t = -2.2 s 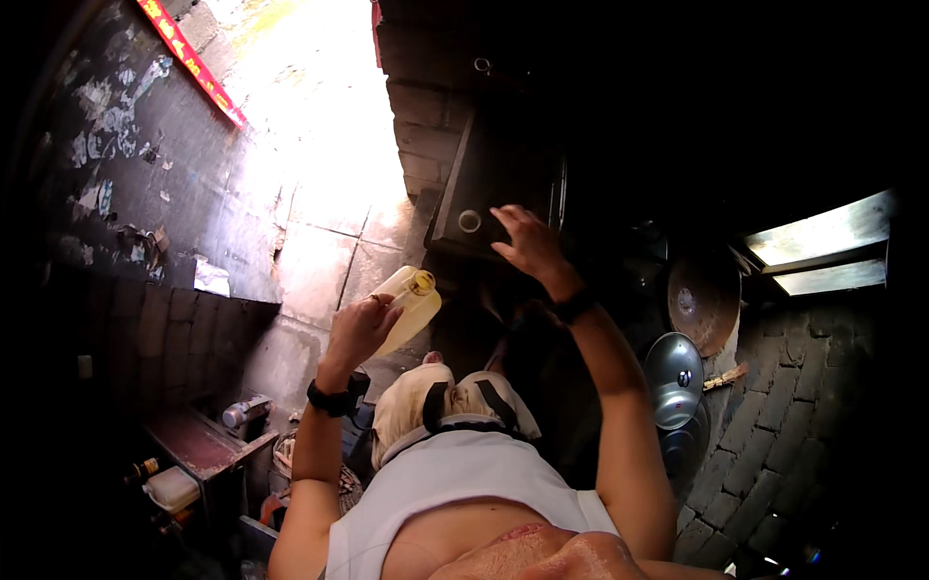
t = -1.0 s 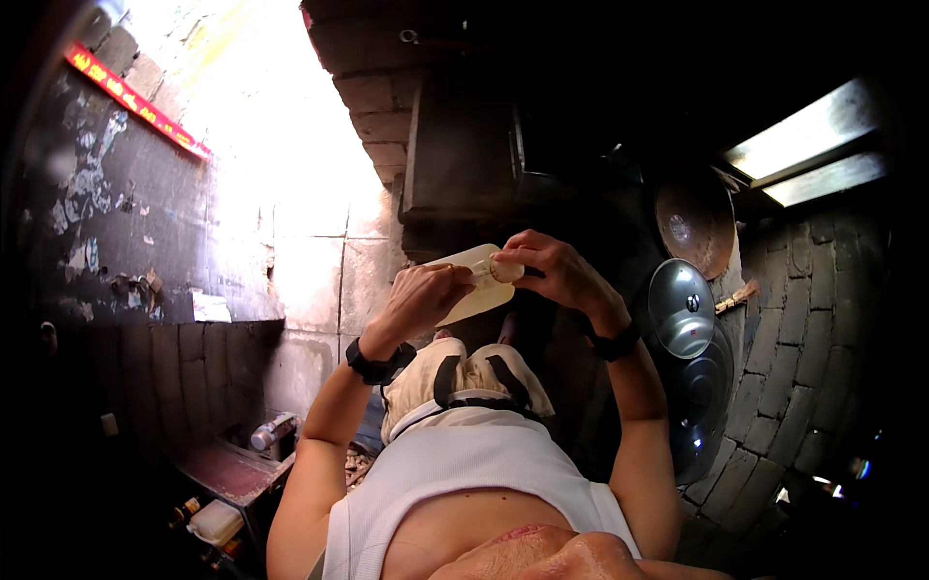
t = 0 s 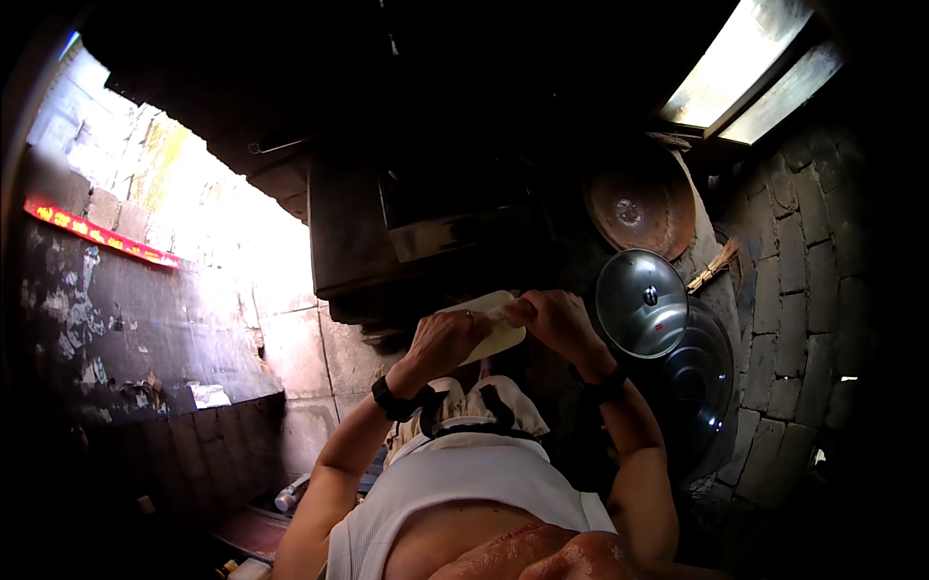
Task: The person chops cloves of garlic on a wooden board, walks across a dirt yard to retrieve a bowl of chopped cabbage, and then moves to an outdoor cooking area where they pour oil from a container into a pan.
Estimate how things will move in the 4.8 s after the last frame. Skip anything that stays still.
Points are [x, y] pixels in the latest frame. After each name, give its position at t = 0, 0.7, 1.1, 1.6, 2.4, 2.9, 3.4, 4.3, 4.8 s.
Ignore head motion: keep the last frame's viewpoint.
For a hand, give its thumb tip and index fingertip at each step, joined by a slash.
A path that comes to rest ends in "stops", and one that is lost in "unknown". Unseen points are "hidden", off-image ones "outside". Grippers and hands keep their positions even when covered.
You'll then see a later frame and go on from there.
pale plastic oil jug: [488, 323] [558, 283] [600, 248] [583, 148] [568, 144] hidden hidden hidden hidden
small round jug cap: [517, 309] [586, 263] [618, 211] [599, 122] hidden hidden hidden hidden hidden
left hand: [483, 327]/[478, 328] [567, 312]/[565, 295] [567, 294]/[568, 261] [329, 383]/[315, 369] [329, 425]/[319, 418] [238, 458]/[232, 448] [178, 364]/[180, 360] [177, 156]/[184, 154] [190, 122]/[194, 124]
right hand: [512, 324]/[514, 301] [571, 299]/[571, 305] [608, 246]/[606, 257] [592, 145]/[598, 157] [601, 212]/[605, 221] [307, 396]/[303, 389] [197, 324]/[190, 327] [192, 155]/[192, 155] [225, 96]/[227, 94]

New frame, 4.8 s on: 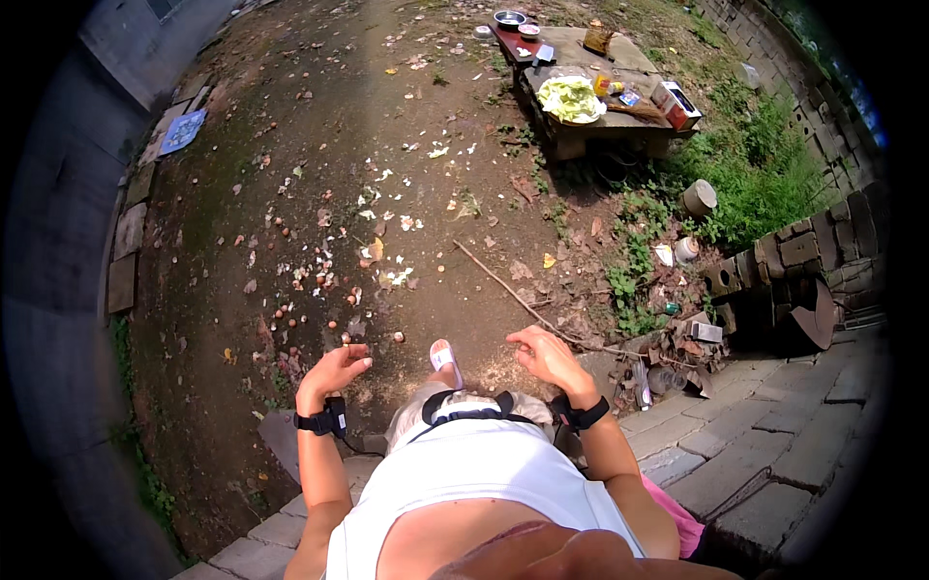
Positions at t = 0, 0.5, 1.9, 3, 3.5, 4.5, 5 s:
handful of peeled garlic cloves: [523, 52] [523, 52] [523, 52] [523, 52] [515, 38] [506, 45] [505, 45]
left hand: [367, 363]/[364, 351] [364, 113]/[364, 113] [512, 56]/[513, 52] [521, 54]/[524, 60] [516, 50]/[519, 50] [507, 49]/[510, 48] [508, 49]/[511, 49]
right hand: [521, 354]/[514, 340] [540, 149]/[541, 140] [523, 65]/[535, 59] [520, 58]/[526, 57] [516, 39]/[522, 37] [519, 59]/[523, 57] [524, 52]/[528, 53]

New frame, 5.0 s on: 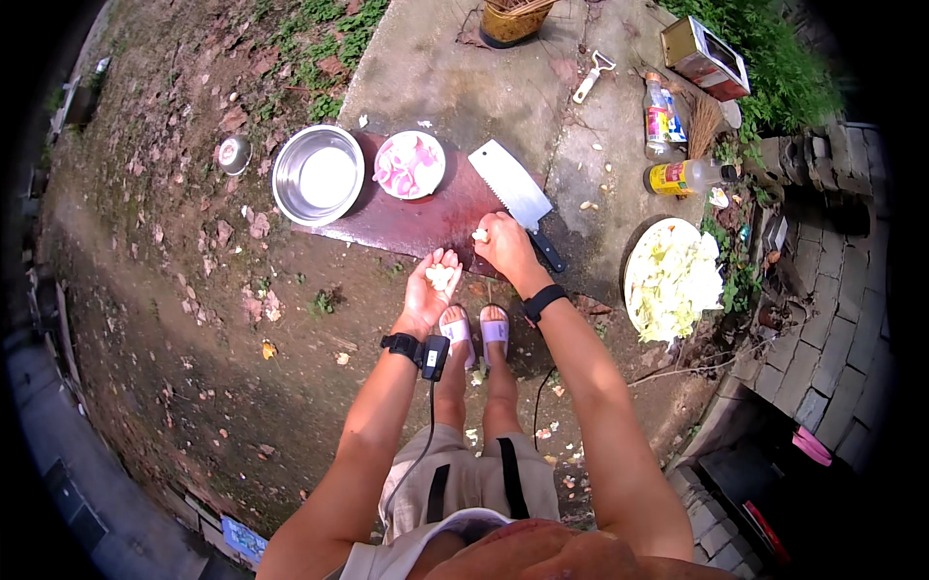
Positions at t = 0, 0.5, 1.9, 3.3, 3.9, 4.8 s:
handful of peeled garlic cloves: [440, 277] [505, 319] [692, 555] [832, 444] [871, 392] hidden
left hand: [429, 254]/[439, 251] [495, 288]/[512, 292] [702, 548]/[701, 555] [836, 438]/[838, 441] [874, 391]/[875, 391] unknown
right hand: [481, 238]/[486, 230] [528, 358]/[538, 333] outside/[654, 579] [797, 481]/[799, 478] [822, 445]/[822, 443] [849, 392]/[849, 388]

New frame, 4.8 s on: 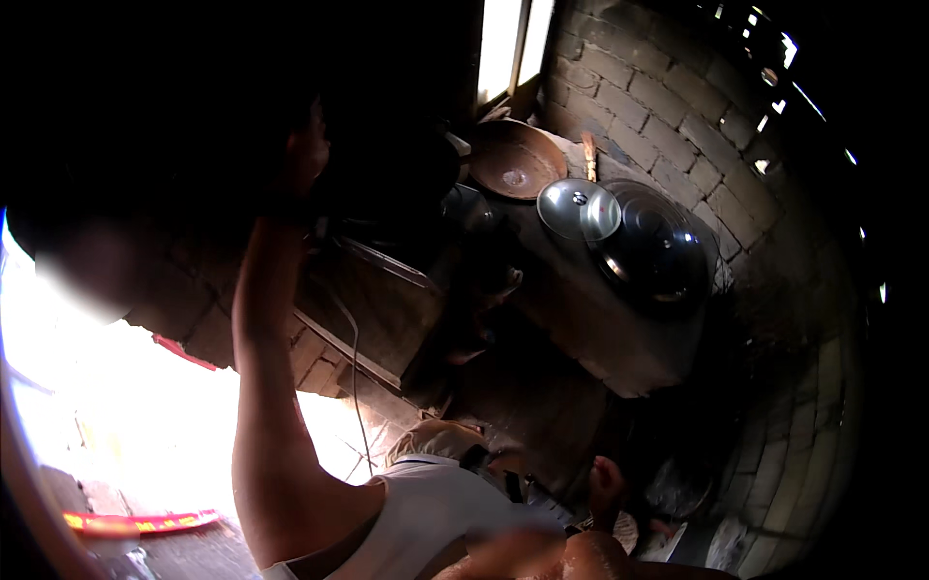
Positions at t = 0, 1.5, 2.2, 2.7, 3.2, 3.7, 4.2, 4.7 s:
left hand: [308, 106]/[311, 103] [434, 524]/[422, 519] [453, 528]/[442, 526] [438, 527]/[430, 529] [440, 521]/[433, 524] [455, 521]/[451, 525] [443, 520]/[442, 524] [429, 516]/[431, 514]
right hand: [593, 468]/[595, 459] [460, 157]/[455, 149] [474, 158]/[470, 151] [453, 158]/[454, 153] [438, 163]/[442, 159] [475, 156]/[473, 150] [459, 165]/[455, 155] [440, 165]/[445, 165]

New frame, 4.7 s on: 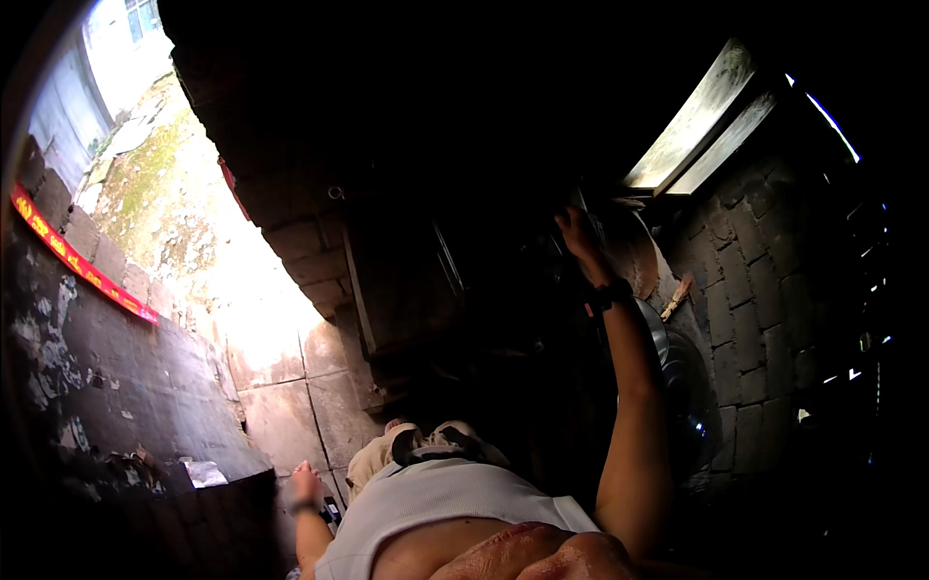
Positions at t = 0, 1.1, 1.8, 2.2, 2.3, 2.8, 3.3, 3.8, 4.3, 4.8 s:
left hand: [312, 463]/[315, 464] [311, 461]/[314, 463] [310, 451]/[310, 452] [317, 425]/[316, 424] [318, 421]/[317, 421] [304, 396]/[302, 394] [366, 325]/[371, 312] [417, 357]/[423, 350] [398, 361]/[404, 354] [378, 363]/[385, 356]
right hand: [557, 217]/[562, 221] [576, 228]/[577, 222] [579, 227]/[582, 219] [564, 225]/[568, 220] [554, 222]/[560, 215] [583, 237]/[585, 230] [565, 226]/[567, 221] [568, 231]/[573, 224] [580, 236]/[583, 228] [570, 238]/[573, 226]

